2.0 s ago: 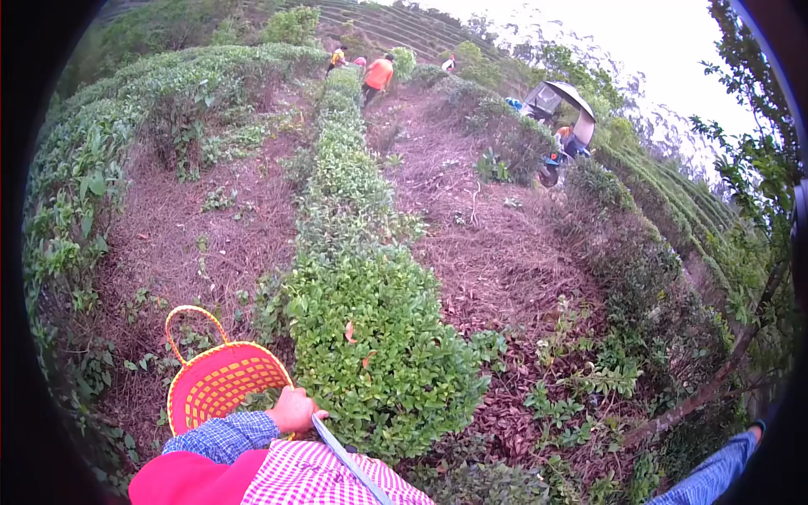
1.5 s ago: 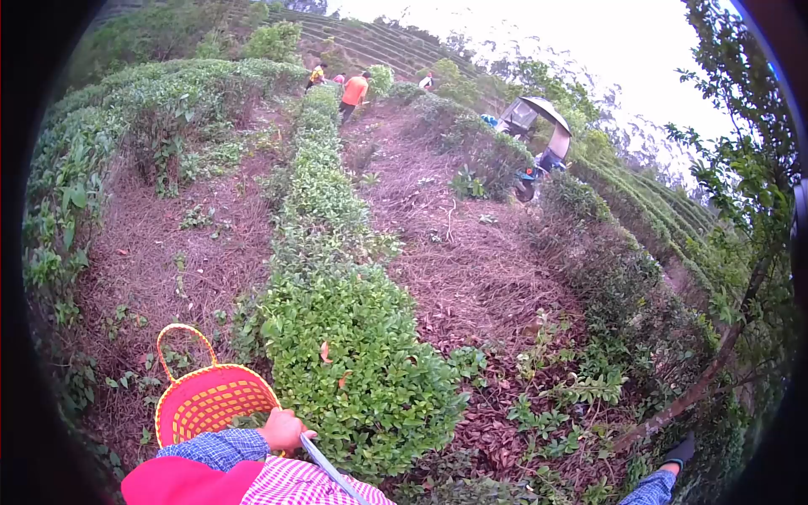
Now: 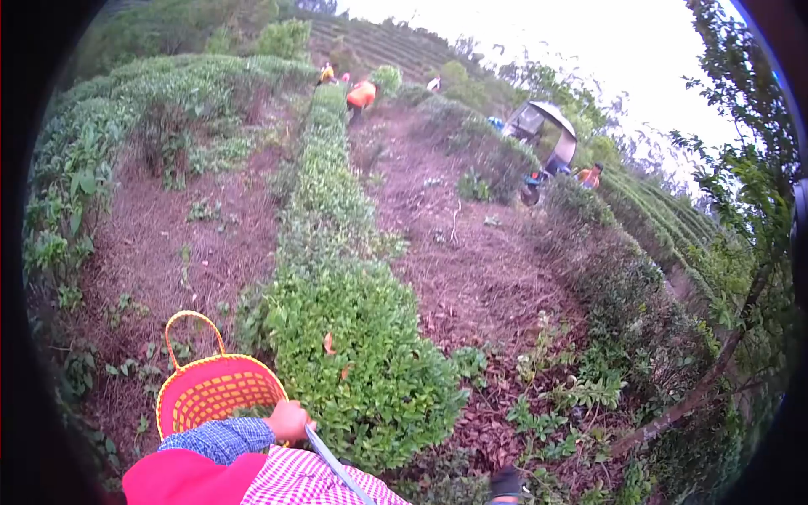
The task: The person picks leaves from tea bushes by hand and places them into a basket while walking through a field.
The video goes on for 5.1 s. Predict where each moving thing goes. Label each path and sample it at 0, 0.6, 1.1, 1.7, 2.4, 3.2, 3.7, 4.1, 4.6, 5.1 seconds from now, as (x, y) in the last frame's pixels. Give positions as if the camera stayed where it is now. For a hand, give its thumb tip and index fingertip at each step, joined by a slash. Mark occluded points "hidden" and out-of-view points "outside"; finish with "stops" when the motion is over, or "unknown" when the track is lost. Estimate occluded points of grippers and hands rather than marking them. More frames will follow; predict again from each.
red and yellow woven basket: (221, 404) (199, 396) (207, 397) (254, 418) (270, 439) (272, 447) (252, 454) (250, 446) (248, 451) (254, 441)
left hand: (314, 428)/(297, 428) (291, 420)/(276, 420) (297, 424)/(283, 424) (313, 424)/(300, 429) (316, 437)/(306, 442) (313, 437)/(305, 445) (303, 445)/(292, 448) (325, 447)/(313, 449) (324, 454)/(310, 459) (334, 485)/(333, 476)
right hand: (501, 445)/(496, 447) (475, 440)/(477, 441) (695, 449)/(700, 448) (462, 451)/(457, 452) (444, 412)/(446, 412) (446, 404)/(448, 406) (434, 394)/(446, 379) (433, 388)/(438, 386) (427, 429)/(432, 419) (311, 458)/(306, 437)

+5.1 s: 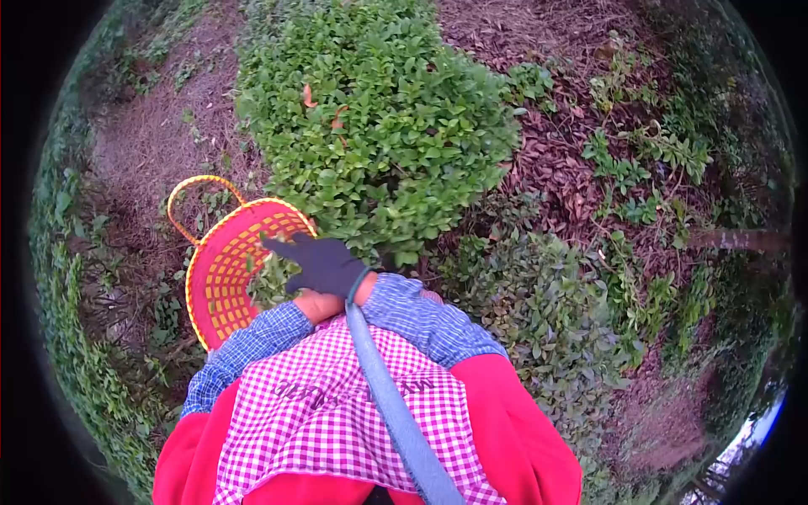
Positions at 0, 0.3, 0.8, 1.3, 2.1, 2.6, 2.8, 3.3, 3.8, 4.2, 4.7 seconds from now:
red and yellow woven basket: (250, 271) (254, 280) (267, 268) (274, 257) (264, 268) (261, 259) (259, 260) (255, 266) (254, 264) (252, 267) (252, 259)
small handful of green tea leaves: hidden hidden hidden hidden (444, 83) (475, 125) (288, 233) hidden hidden hidden hidden
left hand: (355, 287)/(354, 273) (349, 278)/(336, 286) (357, 274)/(351, 277) (368, 257)/(360, 264) (366, 263)/(356, 271) (366, 261)/(351, 270) (369, 263)/(365, 264) (355, 267)/(343, 277) (356, 266)/(343, 274) (355, 267)/(342, 275) (359, 260)/(359, 250)
right hand: (295, 273)/(284, 244) (501, 172)/(503, 167) (479, 127)/(490, 108) (536, 97)/(527, 100) (443, 93)/(450, 85) (445, 124)/(442, 111) (319, 228)/(314, 203) (416, 150)/(425, 147) (449, 121)/(463, 111) (437, 136)/(441, 130) (305, 243)/(293, 230)

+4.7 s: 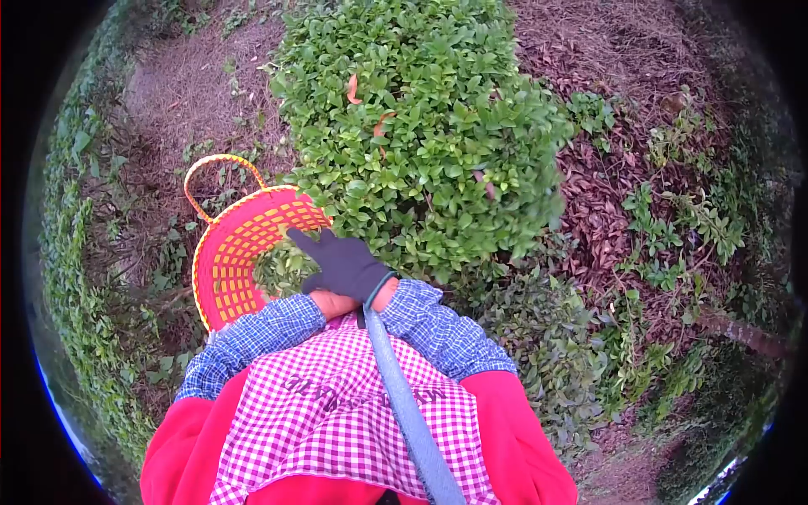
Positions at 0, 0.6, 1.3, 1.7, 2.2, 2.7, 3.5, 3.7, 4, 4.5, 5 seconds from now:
red and yellow woven basket: (263, 259) (260, 275) (262, 271) (260, 275) (260, 269) (249, 280) (255, 286) (250, 274) (252, 273) (269, 257) (274, 250)
left hand: (374, 283)/(376, 271) (366, 298)/(356, 300) (370, 288)/(354, 295) (367, 288)/(353, 295) (369, 288)/(354, 293) (353, 284)/(338, 289) (368, 260)/(353, 268) (366, 264)/(358, 259) (354, 293)/(338, 295) (365, 262)/(347, 273) (372, 244)/(356, 258)
right hand: (320, 265)/(309, 247) (413, 157)/(421, 150) (493, 126)/(513, 112) (466, 120)/(479, 119) (380, 239)/(378, 221) (436, 83)/(471, 59) (427, 122)/(428, 116) (304, 234)/(288, 214) (332, 258)/(323, 236) (550, 142)/(555, 142) (532, 146)/(535, 147)

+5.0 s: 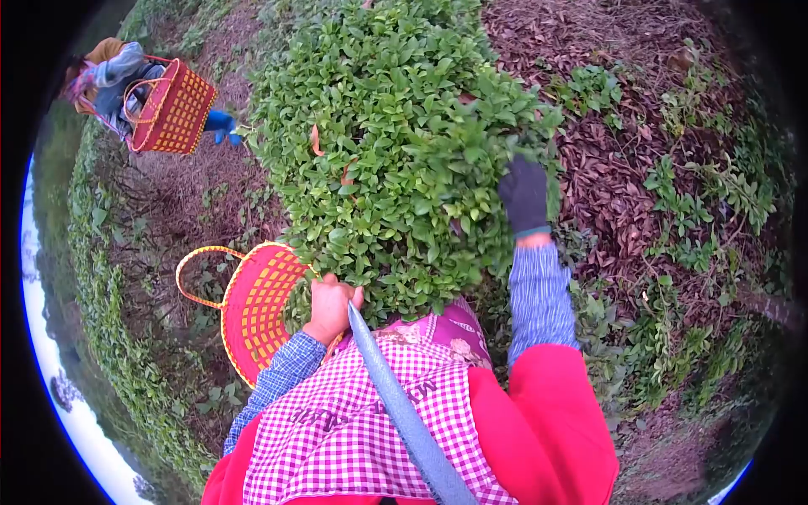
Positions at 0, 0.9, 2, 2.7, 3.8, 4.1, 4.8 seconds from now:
red and yellow woven basket: (271, 311) (272, 310) (277, 310) (266, 324) (259, 345) (255, 363) (228, 381)
left hand: (359, 291)/(346, 306) (359, 287)/(348, 301) (366, 286)/(354, 301) (362, 287)/(352, 301) (356, 290)/(347, 301) (348, 296)/(341, 304) (241, 316)/(248, 308)
right hand: (508, 162)/(514, 160) (561, 113)/(554, 118) (556, 145)/(563, 136) (558, 135)/(564, 117) (513, 150)/(522, 125) (456, 154)/(461, 131) (310, 265)/(304, 231)

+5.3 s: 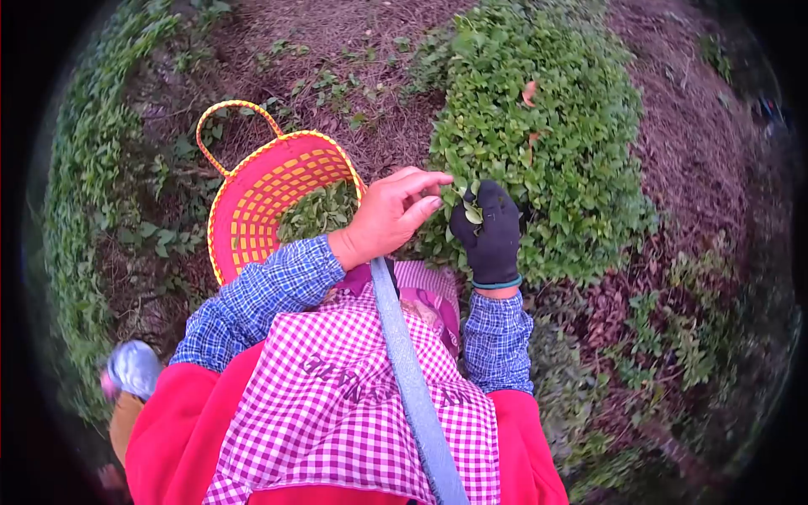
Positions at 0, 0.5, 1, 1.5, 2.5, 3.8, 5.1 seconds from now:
red and yellow woven basket: (288, 208) (288, 208) (374, 236) (422, 268) (405, 332) (417, 254) (386, 244)
small bunch of green tea shoots: (467, 202) (460, 260) (472, 372) hidden hidden hidden hidden
left hand: (432, 202)/(443, 184) (444, 257)/(442, 253) (463, 282)/(456, 287) (434, 292)/(430, 289) (416, 329)/(403, 315) (427, 291)/(417, 277) (405, 304)/(409, 302)
right hand: (467, 197)/(470, 189) (473, 252)/(461, 253) (479, 376)/(474, 372) outside outside outside (347, 454)/(355, 459)

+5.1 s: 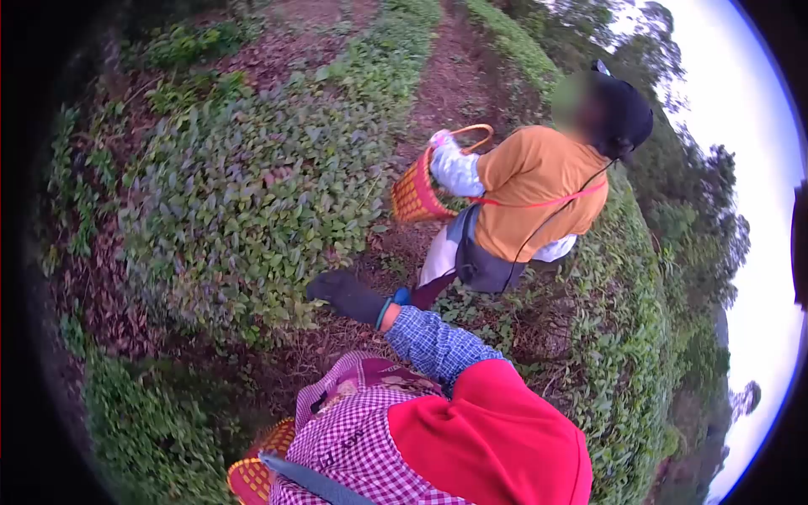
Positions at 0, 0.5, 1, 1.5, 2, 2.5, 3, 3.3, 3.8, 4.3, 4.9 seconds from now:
red and yellow woven basket: (263, 467) (319, 436) (358, 453) (368, 440) (368, 440) (368, 440) (368, 440) (368, 440) (368, 440) (368, 440) (346, 397)
left hand: (248, 418)/(247, 412) (377, 407)/(367, 402) (401, 391)/(388, 389) outside/(400, 491) (637, 438)/(644, 430) (648, 432)/(660, 421) (638, 416)/(654, 401) (652, 400)/(671, 383) unknown
right hand: (314, 304)/(308, 293) (348, 450)/(331, 446) (360, 212)/(354, 198) (404, 270)/(394, 271) (475, 248)/(462, 242) (617, 339)/(618, 347) (593, 319)/(586, 321) (608, 303)/(599, 300) unknown

